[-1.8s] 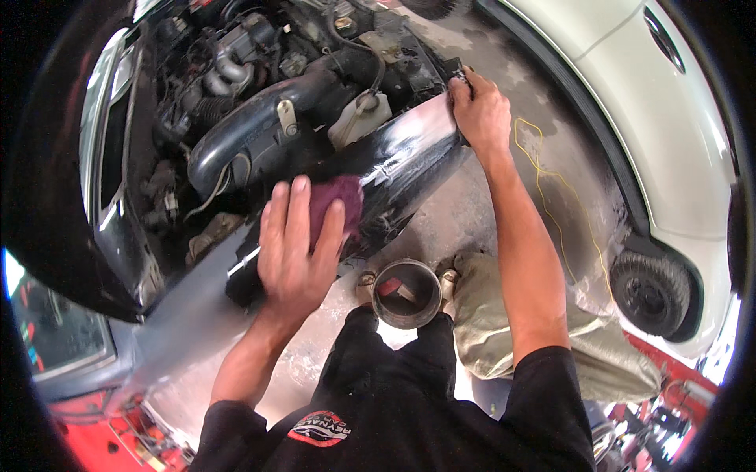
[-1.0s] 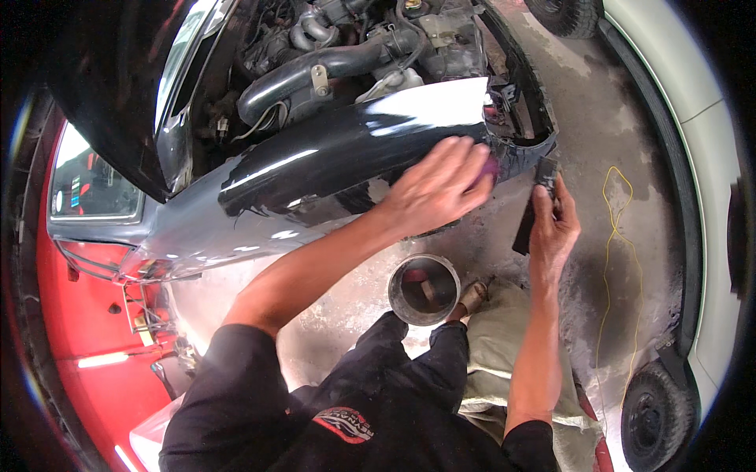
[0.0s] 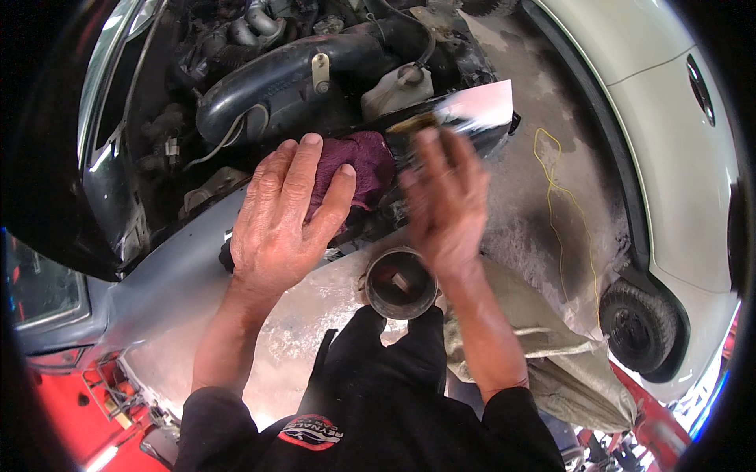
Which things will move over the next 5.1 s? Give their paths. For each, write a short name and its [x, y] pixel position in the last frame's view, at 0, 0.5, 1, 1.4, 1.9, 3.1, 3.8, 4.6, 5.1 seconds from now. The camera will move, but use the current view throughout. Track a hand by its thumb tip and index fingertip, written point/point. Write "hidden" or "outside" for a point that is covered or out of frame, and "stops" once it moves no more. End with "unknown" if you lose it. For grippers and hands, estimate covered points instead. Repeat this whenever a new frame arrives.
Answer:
purple cloth rag: [352, 175] [354, 173] [347, 174] [347, 173] [334, 176] [324, 183] [335, 177] stops
sanding block wrapped in black sandpaper: [416, 139] [438, 123] [503, 94] [513, 89] [469, 129] [507, 118] [503, 99] [506, 84] [397, 144]
left hand: [325, 195]/[343, 168] [326, 191]/[345, 167] [324, 194]/[339, 164] [317, 193]/[338, 163] [309, 194]/[323, 162] [303, 203]/[315, 168] [313, 200]/[326, 166] stops
right hand: [429, 161]/[443, 118] [446, 136]/[467, 102] [486, 113]/[506, 93] [494, 110]/[513, 91] [469, 137]/[496, 118] [484, 131]/[510, 119] [479, 117]/[498, 93] [489, 103]/[505, 84] [414, 153]/[435, 117]

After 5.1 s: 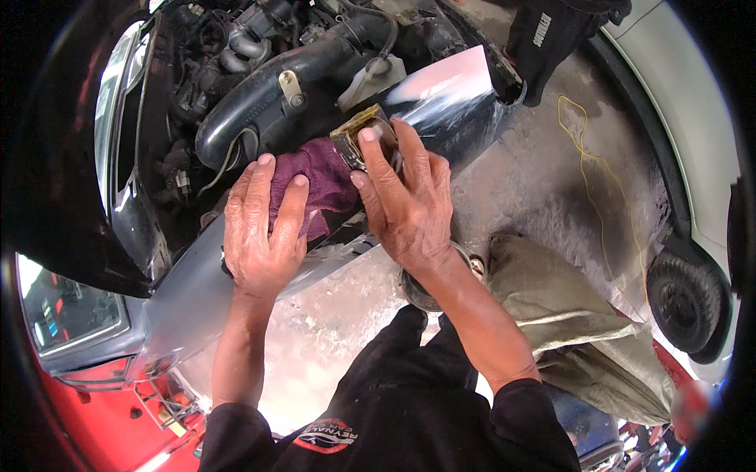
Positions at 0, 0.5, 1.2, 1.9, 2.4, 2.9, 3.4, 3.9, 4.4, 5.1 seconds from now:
purple cloth rag: [314, 183] [316, 183] [311, 184] [302, 191] [303, 194] [301, 195] [459, 84] [485, 165] [432, 267] hidden
sanding block wrapped in black sandpaper: [363, 142] [444, 74] [467, 50] [485, 68] [481, 81] [471, 53] [541, 166] [539, 164] [489, 136] [410, 125]
left hand: [295, 204]/[301, 178] [302, 206]/[303, 176] [301, 208]/[296, 177] [292, 211]/[289, 181] [299, 216]/[287, 186] [297, 214]/[283, 181] [454, 100]/[456, 70] [481, 182]/[493, 163] [422, 278]/[433, 262] [401, 299]/[408, 287]
right hand: [385, 146]/[394, 107] [423, 104]/[435, 73] [461, 74]/[468, 45] [487, 74]/[488, 63] [483, 84]/[487, 56] [468, 79]/[471, 48] [540, 156]/[540, 141] [539, 158]/[540, 140] [483, 141]/[502, 118] [426, 136]/[437, 101]

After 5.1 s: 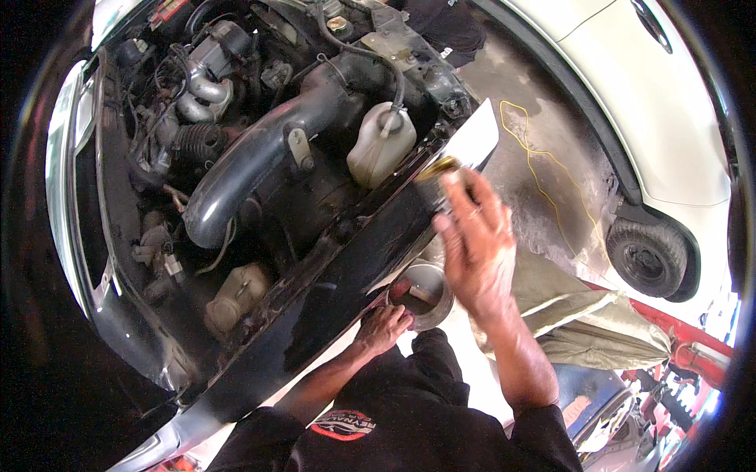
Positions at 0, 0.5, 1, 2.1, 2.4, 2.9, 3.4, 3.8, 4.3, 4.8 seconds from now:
purple cloth rag: hidden hidden [403, 316] [402, 323] [398, 319] [393, 323] [389, 324] [394, 323] [423, 321] [393, 240]
sanding block wrapped in black sandpaper: [438, 186] [455, 160] [454, 137] [475, 149] [459, 160] [444, 189] [489, 135] [499, 127] [468, 158] [488, 125]
left hand: [403, 329]/[408, 317] [401, 325]/[405, 312] [402, 326]/[406, 317] [398, 332]/[402, 322] [397, 329]/[400, 321] [388, 331]/[390, 322] [385, 333]/[388, 322] [392, 333]/[396, 321] [416, 330]/[418, 308] [390, 251]/[394, 223]
right hand: [454, 196]/[463, 162] [460, 173]/[466, 141] [454, 163]/[458, 127] [478, 160]/[489, 135] [470, 166]/[483, 135] [451, 204]/[466, 169] [467, 169]/[484, 137] [486, 153]/[497, 132] [469, 162]/[485, 139] [483, 147]/[493, 132]

